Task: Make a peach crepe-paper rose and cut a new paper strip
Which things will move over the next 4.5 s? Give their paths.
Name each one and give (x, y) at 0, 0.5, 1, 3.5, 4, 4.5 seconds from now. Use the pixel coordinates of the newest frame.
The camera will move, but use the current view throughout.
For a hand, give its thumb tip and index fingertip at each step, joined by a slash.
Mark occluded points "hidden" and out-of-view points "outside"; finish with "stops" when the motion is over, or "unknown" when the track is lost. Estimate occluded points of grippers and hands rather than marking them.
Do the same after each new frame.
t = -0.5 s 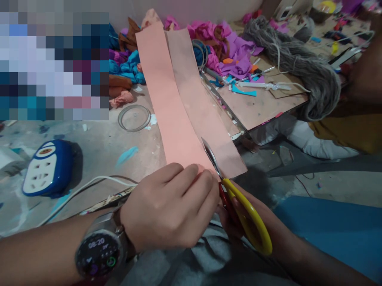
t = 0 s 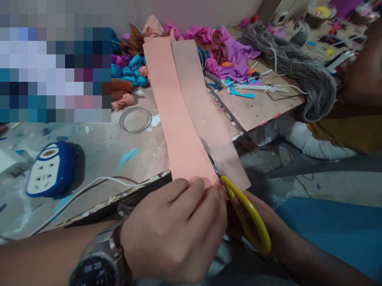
peach paper sheet: (190, 119) (189, 122) (189, 121) (200, 153) stops
left hand: (218, 229)/(226, 200) (219, 234)/(227, 207) (219, 234)/(227, 206) (205, 206)/(219, 193) (204, 210)/(219, 194) (203, 209)/(218, 193)
right hand: (226, 199)/(223, 210) (226, 195)/(217, 200) (225, 192)/(217, 203) unknown

